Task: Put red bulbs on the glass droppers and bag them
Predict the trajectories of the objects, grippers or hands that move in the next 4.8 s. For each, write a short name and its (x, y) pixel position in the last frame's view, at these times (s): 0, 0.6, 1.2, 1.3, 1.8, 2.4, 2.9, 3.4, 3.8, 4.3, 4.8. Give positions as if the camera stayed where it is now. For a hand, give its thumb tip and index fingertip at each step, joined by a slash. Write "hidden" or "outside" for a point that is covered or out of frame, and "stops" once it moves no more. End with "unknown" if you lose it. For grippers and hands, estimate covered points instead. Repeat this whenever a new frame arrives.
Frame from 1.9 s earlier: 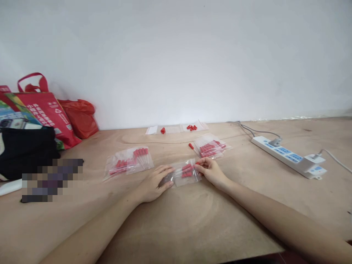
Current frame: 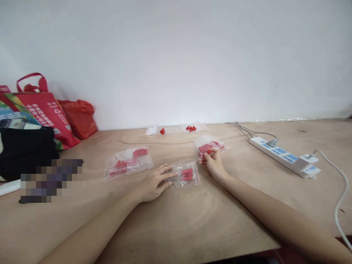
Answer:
clear zip bag of red-bulb droppers: (183, 175) (182, 171) (181, 172) (181, 173) (180, 173) (180, 172) (181, 174) (181, 167) (179, 160) stops
glass dropper with red bulb: (200, 158) (191, 164) (184, 167) hidden hidden hidden hidden hidden hidden hidden hidden
left hand: (170, 182)/(177, 173) (170, 182)/(175, 167) (170, 182)/(175, 168) (170, 182)/(175, 168) (170, 181)/(174, 168) (170, 182)/(174, 168) (170, 182)/(174, 168) (170, 163)/(178, 159) (181, 179)/(185, 166) (173, 170)/(176, 171) (172, 167)/(175, 167)
right hand: (204, 152)/(209, 151) (189, 167)/(190, 164) (188, 174)/(192, 169) (188, 174)/(193, 168) (188, 175)/(192, 174) (191, 173)/(190, 174) (187, 176)/(192, 174) (202, 168)/(199, 163) (192, 170)/(188, 168) (188, 173)/(188, 168) (184, 167)/(184, 167)

